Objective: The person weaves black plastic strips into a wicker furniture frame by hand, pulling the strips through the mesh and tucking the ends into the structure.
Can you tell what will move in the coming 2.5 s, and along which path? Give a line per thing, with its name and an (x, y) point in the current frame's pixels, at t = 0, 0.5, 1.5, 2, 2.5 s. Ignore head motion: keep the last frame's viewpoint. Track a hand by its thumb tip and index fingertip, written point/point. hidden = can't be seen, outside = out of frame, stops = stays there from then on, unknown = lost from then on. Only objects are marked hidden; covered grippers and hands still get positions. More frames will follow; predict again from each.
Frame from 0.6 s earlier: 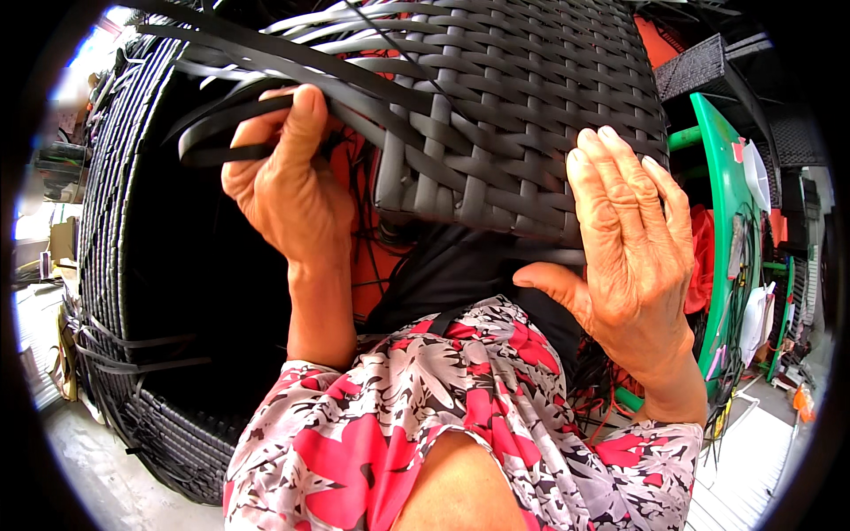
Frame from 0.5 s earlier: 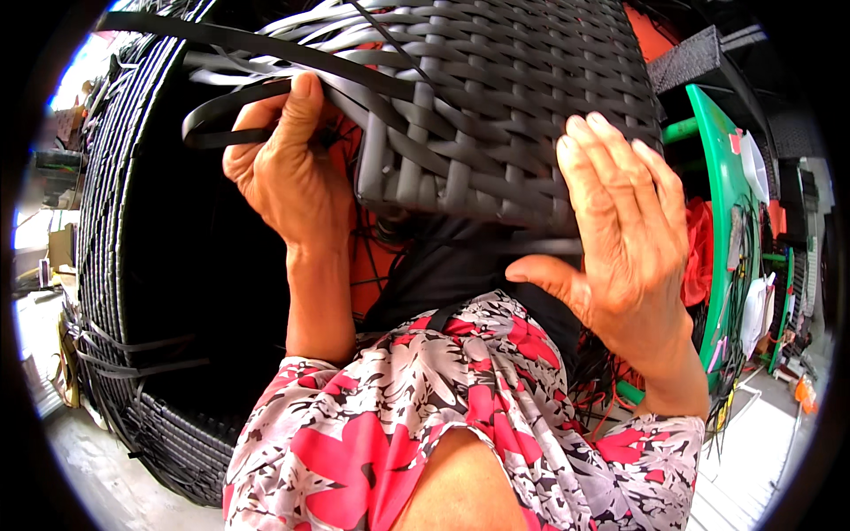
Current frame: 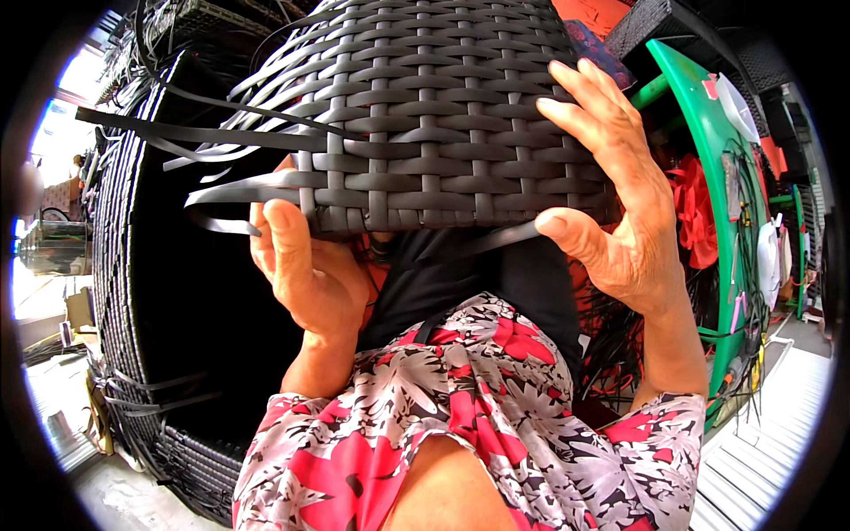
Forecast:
black woven wicker furniture frame: (438, 113) (405, 133) (415, 102) (393, 86) (366, 85)
black plastic weaving strip: (226, 194) (221, 192) (192, 192) (194, 219) (138, 220)
left hand: (243, 218)/(291, 157) (243, 204)/(258, 161) (342, 291)/(276, 231) (321, 254)/(241, 174) (282, 178)/(256, 144)
right hand: (533, 224)/(556, 105) (476, 207)/(466, 68) (489, 204)/(481, 113) (437, 268)/(368, 146) (442, 228)/(359, 155)

